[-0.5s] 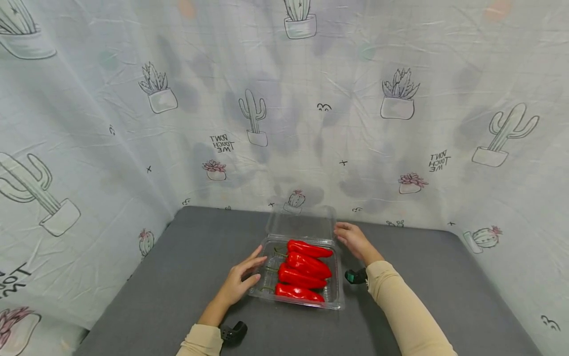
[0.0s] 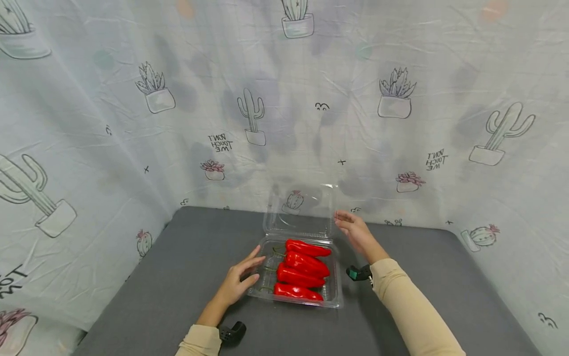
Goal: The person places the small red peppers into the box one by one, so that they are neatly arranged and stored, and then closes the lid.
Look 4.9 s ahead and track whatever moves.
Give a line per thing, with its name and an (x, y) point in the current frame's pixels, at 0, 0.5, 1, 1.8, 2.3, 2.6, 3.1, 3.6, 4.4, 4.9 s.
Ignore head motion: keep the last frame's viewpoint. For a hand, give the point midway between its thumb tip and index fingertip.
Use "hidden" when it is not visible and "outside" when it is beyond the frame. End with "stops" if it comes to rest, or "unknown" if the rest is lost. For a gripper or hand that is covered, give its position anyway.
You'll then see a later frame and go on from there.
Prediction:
clear plastic box with hinged lid: (297, 256) (297, 255) (297, 258) (297, 262) (296, 265) stops
left hand: (257, 269) (257, 270) (257, 269) (257, 269) (256, 268) (253, 263) (248, 259) (250, 261) (254, 266) (259, 272)
right hand: (336, 218) (338, 217) (340, 226) (343, 249) (344, 262) (344, 267) (341, 271) (339, 276) (336, 282) (334, 281)

